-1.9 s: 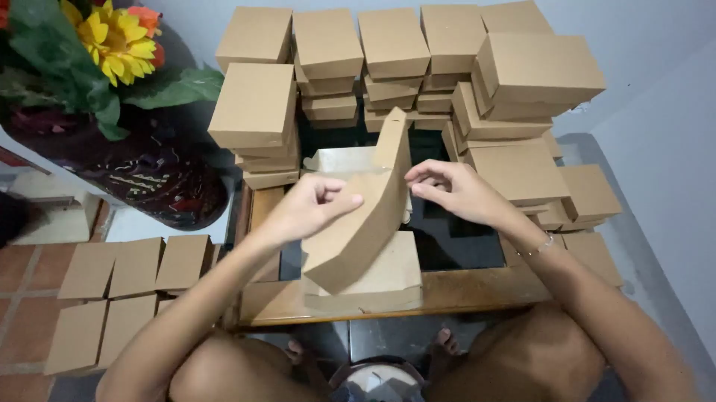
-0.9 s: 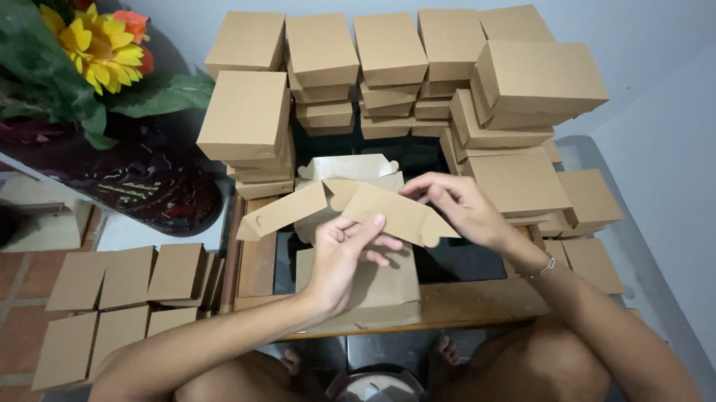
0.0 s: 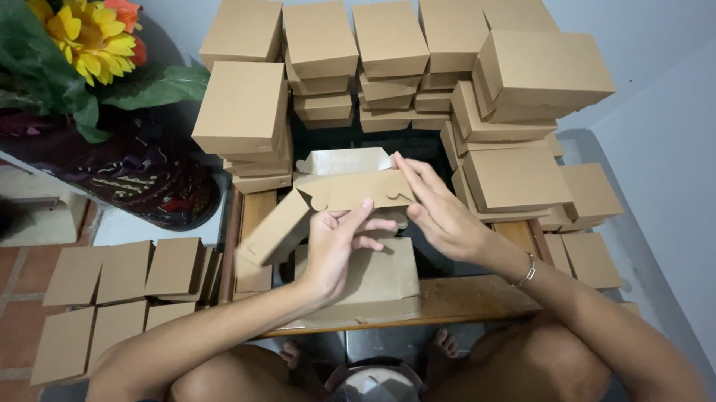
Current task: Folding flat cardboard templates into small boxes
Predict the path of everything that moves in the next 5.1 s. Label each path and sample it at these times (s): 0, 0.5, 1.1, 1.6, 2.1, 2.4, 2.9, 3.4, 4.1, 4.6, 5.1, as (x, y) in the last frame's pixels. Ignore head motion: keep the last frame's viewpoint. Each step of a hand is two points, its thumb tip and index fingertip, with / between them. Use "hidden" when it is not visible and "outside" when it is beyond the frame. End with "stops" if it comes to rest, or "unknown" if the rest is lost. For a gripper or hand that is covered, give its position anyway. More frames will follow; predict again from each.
brown cardboard box template: (336, 199) (334, 204) (337, 205) (337, 205) (335, 202) (330, 201) (318, 201) stops
left hand: (371, 202)/(381, 208) (378, 214)/(382, 205) (388, 224)/(384, 205) (388, 226)/(385, 212) (383, 218)/(380, 201) (381, 213)/(379, 196) (384, 203)/(391, 213) (371, 193)/(379, 190) (381, 195)/(375, 225) (397, 193)/(391, 219) (391, 190)/(391, 210)
right hand: (412, 201)/(397, 157) (395, 213)/(386, 188) (389, 217)/(397, 203) (394, 214)/(404, 206) (397, 202)/(400, 181) (402, 188)/(392, 170) (396, 195)/(393, 174) (382, 216)/(383, 178) (386, 209)/(386, 216) (394, 200)/(407, 228) (395, 198)/(411, 225)

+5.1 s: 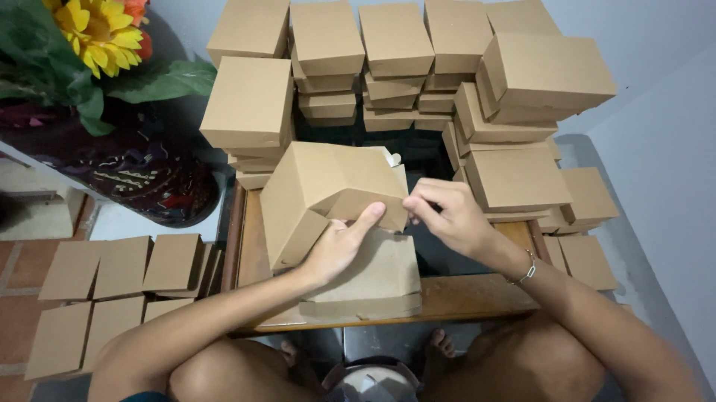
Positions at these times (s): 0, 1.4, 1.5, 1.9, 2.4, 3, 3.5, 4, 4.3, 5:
brown cardboard box template: (327, 194) (330, 192) (329, 192) (331, 185) (322, 191) (335, 217) (380, 247) (374, 239) (372, 248) (373, 265)
left hand: (398, 185)/(396, 206) (407, 191)/(394, 223) (397, 202)/(393, 222) (389, 211)/(390, 234) (404, 204)/(397, 221) (385, 237)/(372, 219) (366, 227)/(380, 214) (371, 201)/(390, 217) (376, 189)/(387, 202) (384, 227)/(386, 227)
right hand: (401, 194)/(415, 221) (396, 205)/(413, 230) (396, 208)/(412, 230) (390, 221)/(411, 227) (388, 216)/(406, 226) (401, 217)/(400, 210) (421, 192)/(405, 183) (403, 202)/(393, 181) (399, 208)/(387, 189) (404, 229)/(375, 200)

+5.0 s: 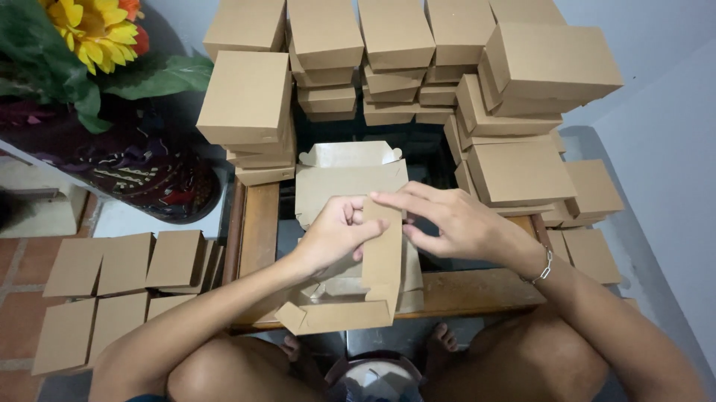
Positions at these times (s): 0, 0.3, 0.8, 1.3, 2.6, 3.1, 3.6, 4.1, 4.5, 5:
brown cardboard box template: (375, 262) (378, 269) (376, 258) (375, 253) (377, 252) (378, 252) (379, 252) (380, 242) (389, 245) (390, 246)
left hand: (386, 224)/(388, 224) (391, 235)/(397, 227) (389, 227)/(396, 220) (387, 223)/(394, 217) (384, 206)/(393, 209) (391, 207)/(398, 212) (390, 207)/(398, 211) (373, 185)/(392, 203) (384, 208)/(396, 221) (393, 212)/(392, 232)
right hand: (407, 226)/(376, 197) (411, 241)/(373, 201) (408, 238)/(387, 178) (407, 230)/(394, 174) (410, 223)/(386, 186) (397, 203)/(387, 201) (398, 199)/(392, 205) (404, 193)/(403, 190) (390, 214)/(388, 191) (405, 191)/(398, 183)

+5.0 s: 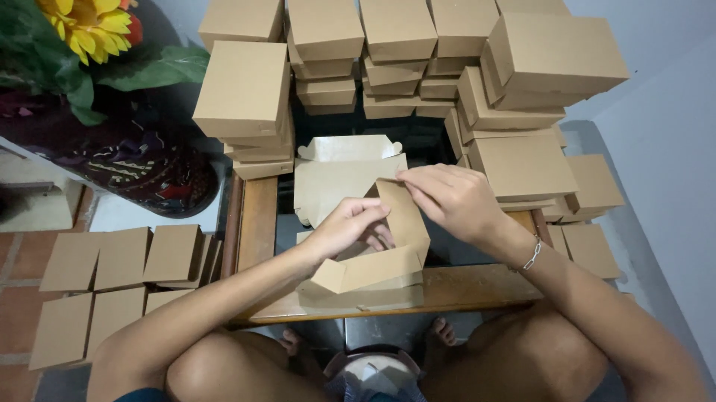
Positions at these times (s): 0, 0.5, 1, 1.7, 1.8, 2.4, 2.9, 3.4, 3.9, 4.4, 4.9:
brown cardboard box template: (392, 240) (389, 245) (370, 256) (355, 237) (354, 236) (377, 215) (385, 212) stops
left hand: (395, 206)/(394, 226) (381, 185)/(394, 211) (387, 216)/(364, 240) (397, 227)/(377, 222) (396, 226)/(378, 221) (391, 211)/(382, 221) (377, 194)/(374, 184) (378, 194)/(375, 182) (377, 196)/(377, 186) (378, 196)/(377, 189) (378, 191)/(377, 169)
right hand: (408, 184)/(400, 177) (391, 208)/(383, 204) (389, 211)/(411, 223) (388, 203)/(392, 215) (390, 202)/(389, 211) (396, 195)/(410, 202) (397, 184)/(406, 188) (394, 178)/(404, 182) (397, 175)/(406, 180) (398, 176)/(406, 179) (396, 177)/(405, 174)

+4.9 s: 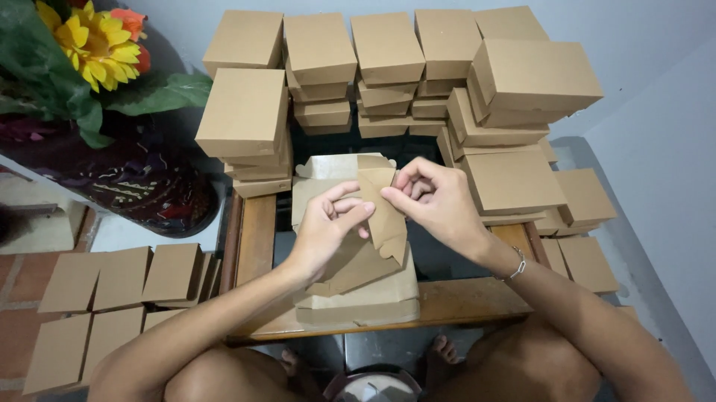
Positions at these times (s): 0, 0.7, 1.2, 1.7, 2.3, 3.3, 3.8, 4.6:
brown cardboard box template: (378, 227) (373, 243) (370, 247) (371, 247) (373, 253) (360, 241) (369, 221) (368, 210)
left hand: (371, 206)/(370, 185) (373, 197)/(385, 184) (374, 201)/(386, 186) (373, 201)/(383, 189) (380, 208)/(392, 198) (351, 178)/(367, 179) (322, 164)/(341, 156) (317, 162)/(339, 176)
right hand: (388, 192)/(396, 189) (393, 183)/(385, 172) (390, 187)/(384, 185) (390, 188)/(385, 185) (382, 188)/(373, 189) (394, 179)/(387, 161) (448, 154)/(416, 169) (426, 174)/(415, 197)

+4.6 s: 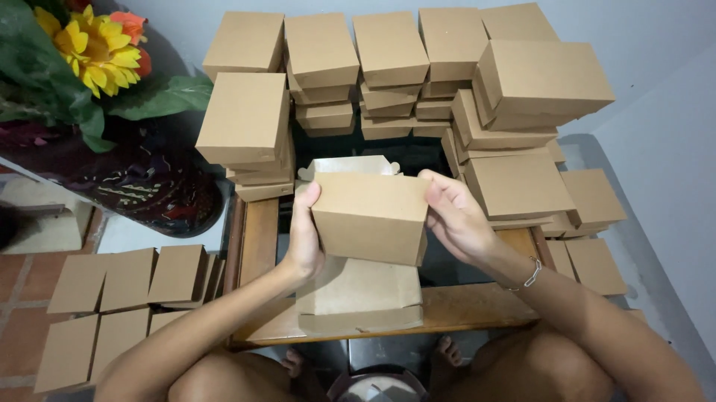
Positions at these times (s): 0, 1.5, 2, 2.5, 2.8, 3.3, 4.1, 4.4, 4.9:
brown cardboard box template: (369, 218) (375, 249) (369, 244) (344, 231) (338, 229) (339, 208) (369, 236) (373, 232) (376, 227)
left hand: (317, 170)/(340, 183) (377, 221)/(384, 190) (364, 215)/(373, 185) (333, 245)/(337, 180) (318, 245)/(320, 178) (339, 265)/(301, 196) (376, 245)/(375, 208) (388, 250)/(396, 242) (389, 224)/(400, 224)
right hand: (429, 182)/(418, 205) (380, 227)/(380, 240) (377, 242)/(374, 242) (367, 291)/(383, 278) (366, 288)/(377, 286) (397, 246)/(400, 251) (400, 226)/(394, 227) (405, 209)/(396, 206) (390, 232)/(388, 204)

